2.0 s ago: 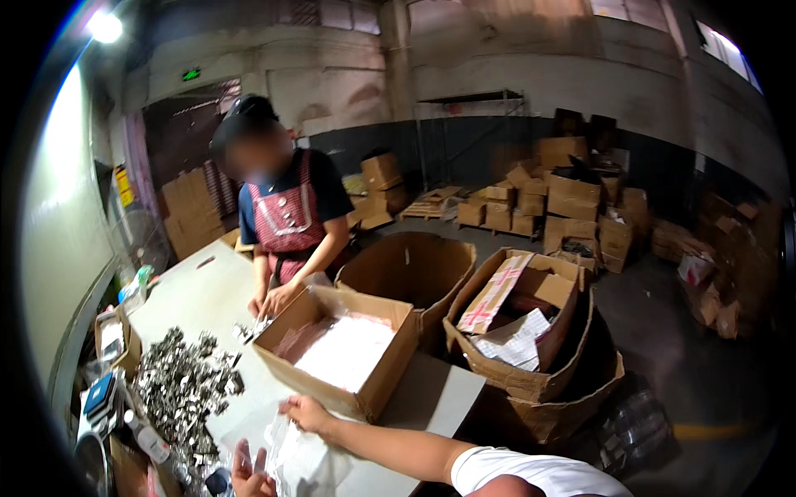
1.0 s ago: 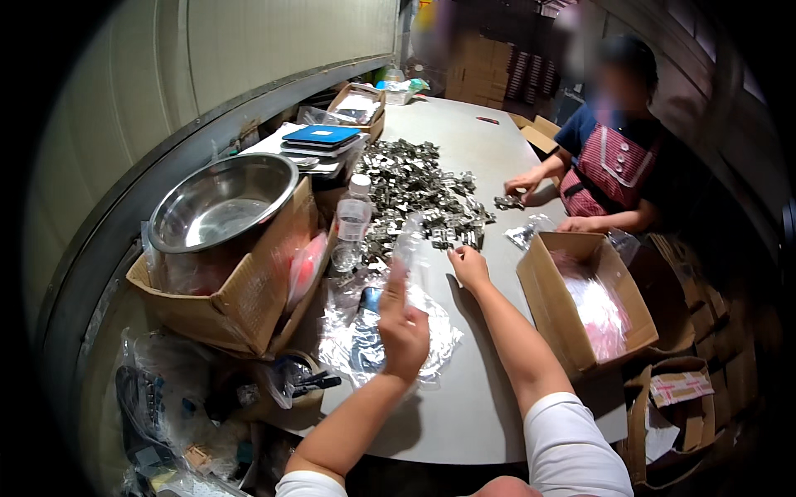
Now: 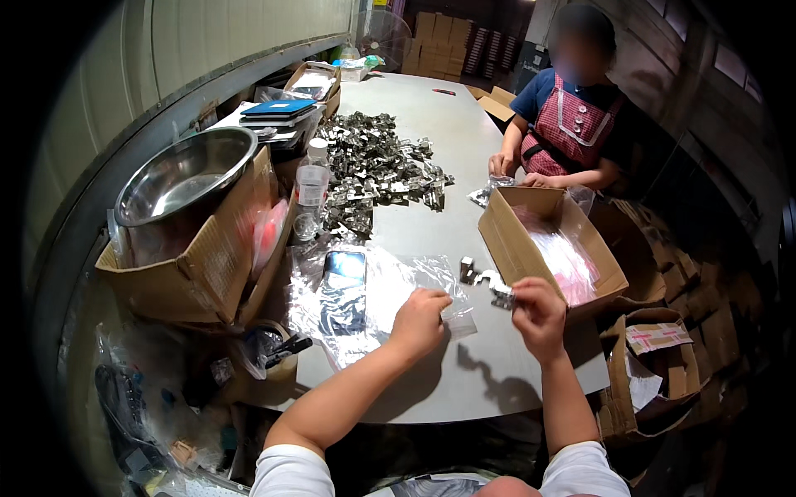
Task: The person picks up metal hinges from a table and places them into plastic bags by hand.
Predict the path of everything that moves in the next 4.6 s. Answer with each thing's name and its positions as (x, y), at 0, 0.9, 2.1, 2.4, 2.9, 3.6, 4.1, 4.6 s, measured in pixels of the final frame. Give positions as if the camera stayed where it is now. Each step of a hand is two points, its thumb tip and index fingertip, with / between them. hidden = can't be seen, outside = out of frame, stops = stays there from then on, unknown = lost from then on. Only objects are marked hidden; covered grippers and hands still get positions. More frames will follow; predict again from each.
clear plastic zip bag: (440, 296) (458, 297) (460, 307) (469, 312) (470, 319) (467, 348) (477, 385) (476, 375)
metal hinge: (488, 281) (458, 289) (459, 299) (462, 295) (463, 311) (464, 351) (471, 391) (472, 380)
metal hinge: hidden hidden (473, 269) (499, 342) (469, 317) (467, 355) (474, 396) (473, 384)
left hand: (436, 316)/(448, 302) (469, 343)/(485, 313) (461, 341)/(467, 326) (466, 341)/(478, 315) (472, 357)/(497, 327) (459, 335)/(467, 329) (464, 351)/(439, 340) (469, 358)/(432, 360)
right hand: (513, 307)/(514, 294) (491, 322)/(489, 318) (474, 270)/(486, 271) (517, 348)/(522, 357) (489, 351)/(488, 346) (473, 343)/(471, 334) (485, 363)/(494, 356) (483, 365)/(490, 361)

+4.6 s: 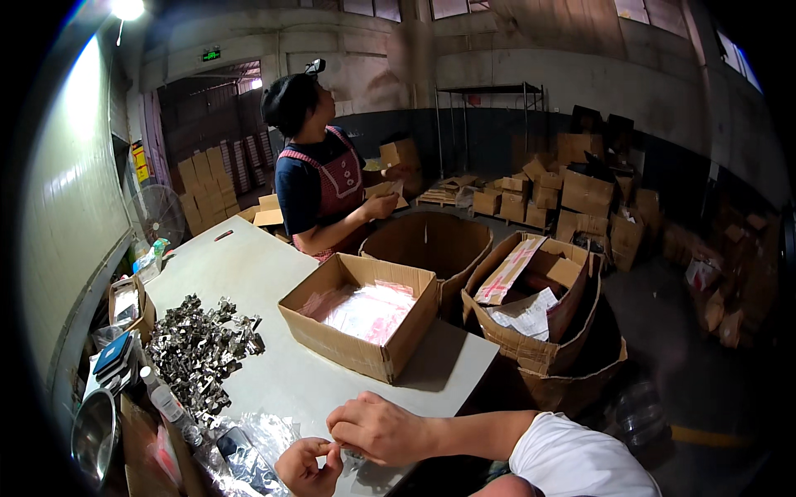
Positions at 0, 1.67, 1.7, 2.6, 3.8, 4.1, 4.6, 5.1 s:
clear plastic zip bag: hidden hidden hidden (292, 410) (291, 424) (296, 419) (296, 437) (323, 421)
left hand: (336, 448)/(312, 469) (390, 445)/(387, 437) (391, 444)/(388, 437) (292, 422)/(284, 416) (287, 416)/(291, 423) (295, 415)/(298, 423) (283, 434)/(274, 437) (317, 431)/(314, 430)
right hand: (343, 447)/(345, 440) (277, 408)/(278, 399) (275, 408)/(276, 399) (311, 378)/(303, 384) (300, 424)/(291, 411) (304, 411)/(301, 408) (324, 441)/(327, 431) (330, 432)/(339, 414)

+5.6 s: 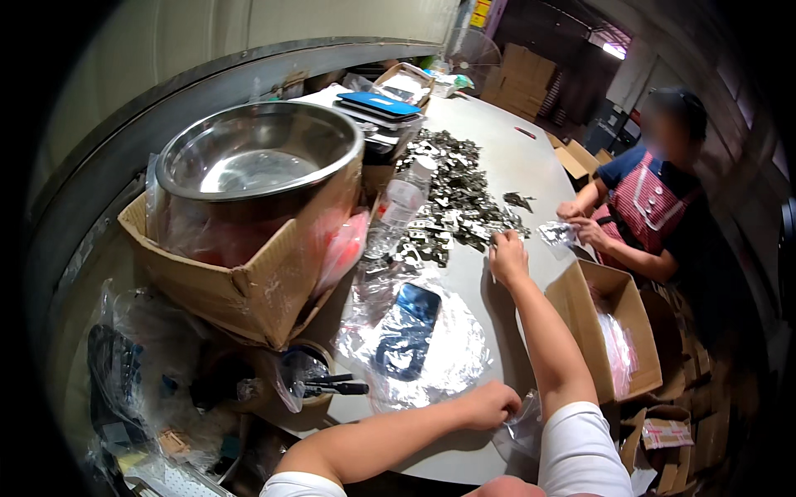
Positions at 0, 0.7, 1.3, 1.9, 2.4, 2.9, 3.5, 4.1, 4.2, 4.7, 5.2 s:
clear plastic zip bag: (521, 429) (528, 412) (534, 395) (556, 392) (549, 384) (548, 355) (505, 365) (506, 364) (514, 372) (513, 385) (510, 399)
metal hinge: (500, 237) (538, 307) (546, 384) (561, 372) (545, 390) (527, 377) (509, 363) (506, 363) (517, 361) (513, 365) (508, 387)
metal hinge: hidden hidden hidden hidden hidden hidden hidden (466, 272) (505, 289) (524, 429) (513, 394)
left hand: (499, 411)/(515, 409) (501, 386)/(517, 379) (517, 406)/(520, 392) (547, 391)/(562, 377) (555, 374)/(566, 345) (552, 354)/(564, 308) (491, 406)/(496, 400) (497, 412)/(493, 403) (503, 415)/(504, 403) (495, 417)/(526, 396) (503, 435)/(537, 416)
right hand: (490, 249)/(494, 238) (547, 319)/(556, 318) (554, 364)/(576, 370) (572, 339)/(591, 340) (552, 363)/(569, 352) (553, 375)/(563, 356) (484, 304)/(483, 293) (484, 287)/(484, 283) (519, 301)/(521, 299) (529, 451)/(527, 448) (513, 434)/(518, 425)

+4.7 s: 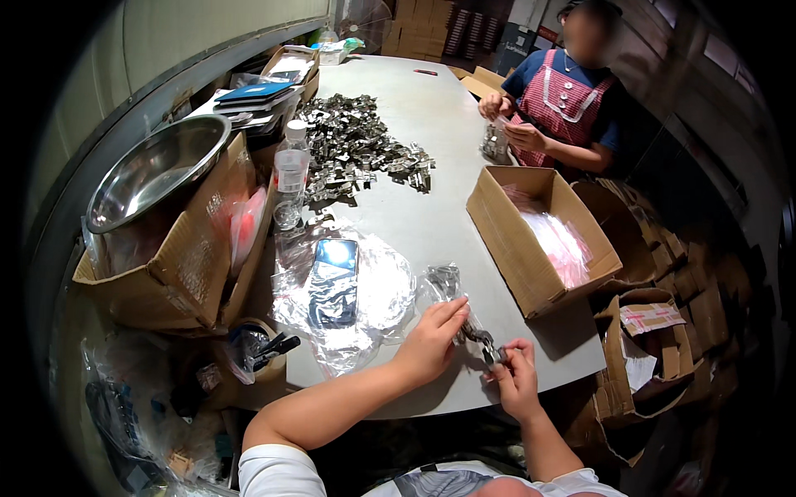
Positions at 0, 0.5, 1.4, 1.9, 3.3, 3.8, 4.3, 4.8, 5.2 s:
clear plastic zip bag: (450, 302) (452, 317) (493, 370) (502, 392) hidden hidden hidden hidden hidden
metal hinge: (443, 282) (445, 305) (487, 382) (497, 400) hidden hidden hidden hidden hidden
metal hinge: (483, 344) (453, 310) (496, 381) (506, 401) hidden hidden hidden hidden hidden
clear plastic zip bag: hidden hidden hidden hidden (348, 304) (348, 304) (373, 297) (467, 247) (445, 277)
left hand: (446, 339)/(467, 308) (459, 354)/(483, 325) (487, 337)/(500, 306) (509, 375)/(492, 361) (469, 371)/(472, 361) (460, 347)/(461, 336) (457, 337)/(445, 301) (471, 318)/(446, 287) (442, 298)/(448, 304)
right hand: (496, 365)/(493, 362) (472, 351)/(472, 340) (508, 357)/(520, 343) (516, 379)/(520, 372) (479, 262)/(487, 257) (403, 258)/(409, 256) (384, 280)/(387, 267) (472, 236)/(471, 241) (460, 257)/(467, 245)

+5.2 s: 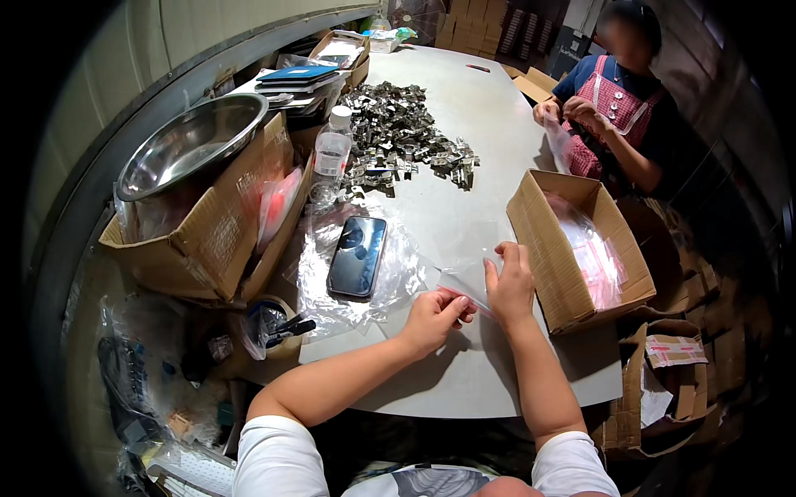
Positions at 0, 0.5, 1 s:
clear plastic zip bag: (470, 281) (485, 266) (489, 277)
left hand: (468, 301)/(473, 307) (460, 293)/(458, 297) (458, 301)/(454, 304)
right hand: (491, 261)/(501, 249) (472, 300)/(468, 282) (483, 294)/(480, 287)

